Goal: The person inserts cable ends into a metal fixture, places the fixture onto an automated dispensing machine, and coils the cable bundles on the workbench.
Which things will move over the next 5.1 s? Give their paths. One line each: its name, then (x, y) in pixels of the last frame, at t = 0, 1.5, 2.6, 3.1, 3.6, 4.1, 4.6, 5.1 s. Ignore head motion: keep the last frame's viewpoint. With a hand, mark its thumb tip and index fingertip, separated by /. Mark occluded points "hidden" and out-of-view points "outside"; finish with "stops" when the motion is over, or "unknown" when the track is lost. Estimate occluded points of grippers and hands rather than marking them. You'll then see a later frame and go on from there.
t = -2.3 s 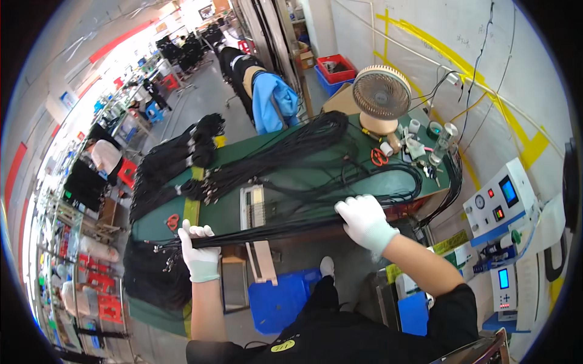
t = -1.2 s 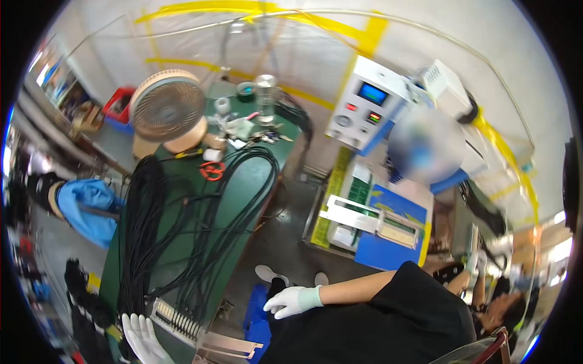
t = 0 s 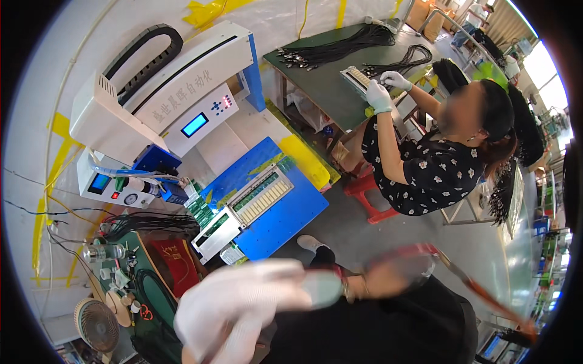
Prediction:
eyeglasses: (383, 271) (144, 332) hidden (146, 328) stops
left hand: (278, 299)/(284, 286) (156, 339)/(159, 336) unknown
right hand: (298, 298)/(293, 291) (260, 287)/(262, 281) (286, 287)/(285, 286) (282, 292)/(283, 292) (259, 316)/(261, 314) (255, 319)/(260, 317) (292, 298)/(289, 291) (328, 310)/(323, 303)

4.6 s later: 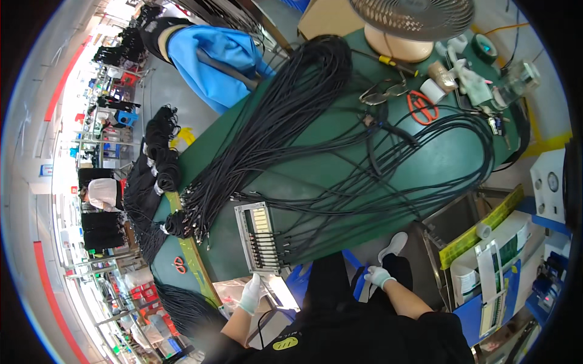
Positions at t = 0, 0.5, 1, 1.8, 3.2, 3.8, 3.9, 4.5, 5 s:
metal cable fixture with hinged lid: (258, 238) (245, 249) (243, 261) (257, 241) stops
bundle of black cables: (392, 191) (392, 191) (392, 191) (392, 191) (389, 175) (376, 165) (377, 164) (363, 193) (354, 200)
left hand: (255, 274)/(266, 275) (245, 291)/(256, 292) (240, 297)/(251, 298) (253, 280)/(262, 281) (276, 271)/(287, 268) (261, 285)/(255, 276) (251, 283)/(245, 275) (240, 232)/(239, 230) (237, 239)/(238, 239)
right hand: (364, 276)/(369, 269) (332, 297)/(337, 288) (325, 284)/(330, 277) (327, 273)/(330, 266) (279, 215)/(276, 198) (273, 189)/(272, 175) (272, 187)/(273, 176) (259, 224)/(254, 216) (256, 233)/(256, 227)

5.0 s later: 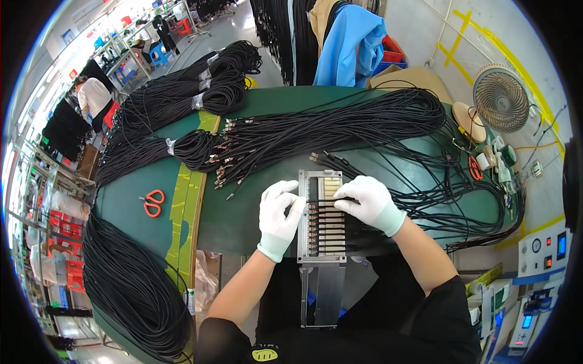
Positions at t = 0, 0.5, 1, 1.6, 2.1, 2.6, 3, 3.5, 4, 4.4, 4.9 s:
left hand: (301, 202)/(300, 203) (300, 199)/(303, 192) (334, 217)/(334, 201) (304, 190)/(302, 188) (300, 192)/(295, 196) (297, 190)/(300, 185) (335, 212)/(333, 194) (311, 188)/(308, 184) (306, 188)/(303, 188) (296, 187)/(301, 181) (337, 207)/(332, 188)
right hand: (340, 203)/(341, 197) (345, 199)/(348, 197) (350, 181)/(358, 172) (355, 186)/(357, 182) (343, 193)/(347, 188) (351, 193)/(353, 192) (346, 193)/(349, 188) (359, 177)/(361, 173) (335, 194)/(336, 188) (348, 186)/(350, 184) (342, 193)/(346, 187)

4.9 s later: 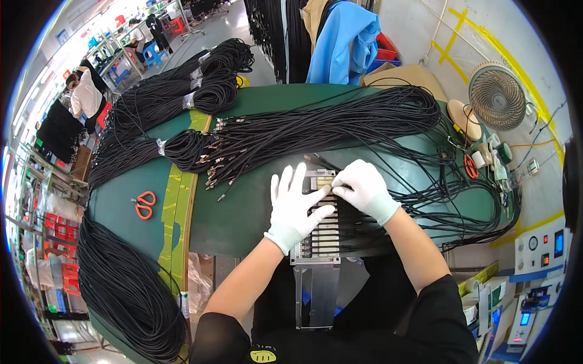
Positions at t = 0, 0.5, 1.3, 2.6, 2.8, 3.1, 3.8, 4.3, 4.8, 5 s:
left hand: (330, 208)/(326, 187) (300, 182)/(298, 178) (307, 191)/(307, 192) (293, 182)/(296, 179) (313, 190)/(311, 177) (328, 202)/(328, 185) (306, 182)/(303, 179) (291, 178)/(290, 177) (289, 178)/(291, 170) (297, 178)/(299, 171)
right hand: (336, 192)/(340, 187) (348, 175)/(352, 172) (322, 196)/(325, 188) (341, 184)/(344, 186) (338, 185)/(341, 185) (343, 172)/(348, 166) (343, 183)/(345, 175) (341, 178)/(341, 174) (347, 174)/(346, 173) (345, 175)/(345, 174)

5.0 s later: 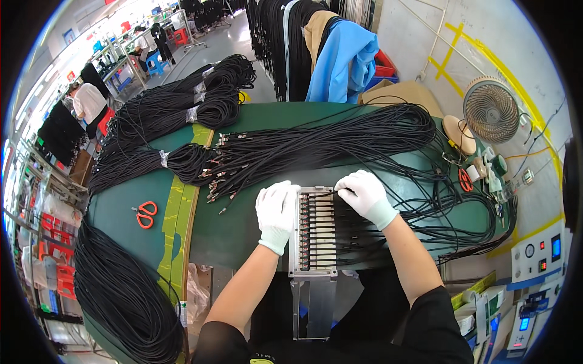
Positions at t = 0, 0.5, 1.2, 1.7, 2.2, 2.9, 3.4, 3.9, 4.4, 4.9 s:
metal cable fixture with hinged lid: hidden hidden hidden hidden hidden (477, 360) (478, 359) (486, 359) (456, 334) (216, 232)
left hand: (294, 194)/(296, 188) (296, 194)/(296, 180) (316, 205)/(316, 187) (318, 203)/(321, 189) (237, 247)/(241, 232) (380, 333)/(391, 328) (406, 349)/(410, 346) (403, 334)/(407, 323) (355, 340)/(349, 331) (207, 285)/(210, 284)
right hand: (340, 191)/(340, 190) (338, 191)/(338, 189) (338, 192)/(337, 189) (331, 315)/(303, 317) (334, 223)/(337, 193) outside (466, 343)/(492, 326) (472, 355)/(487, 334) outside/(409, 363) (327, 208)/(331, 178)

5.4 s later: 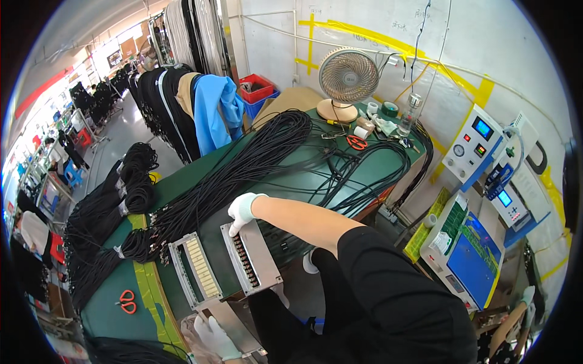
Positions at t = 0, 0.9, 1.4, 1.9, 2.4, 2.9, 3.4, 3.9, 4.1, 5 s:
metal cable fixture with hinged lid: (251, 256) (306, 257) (511, 146) (528, 193) (481, 257) stops
bundle of black cables: (342, 200) (367, 197) (416, 227) (464, 305) (446, 304) (444, 305) (440, 306) (439, 304) (438, 300) (438, 286)
left hand: (209, 318)/(200, 313) (303, 300)/(293, 280) (327, 205)/(319, 173) (463, 318)/(460, 319) (466, 317)/(466, 321) (462, 323)/(462, 325) (456, 324)/(456, 325) (447, 320)/(447, 321) (453, 308)/(451, 311) (455, 296)/(455, 295)
right hand: (233, 236)/(239, 218) (328, 226)/(326, 224) (518, 164)/(506, 161) (537, 211)/(529, 212) (495, 262)/(488, 270) (492, 259)/(485, 268) (490, 262)/(488, 272) (501, 270)/(501, 278) (493, 295)/(493, 296) (471, 312)/(482, 301)

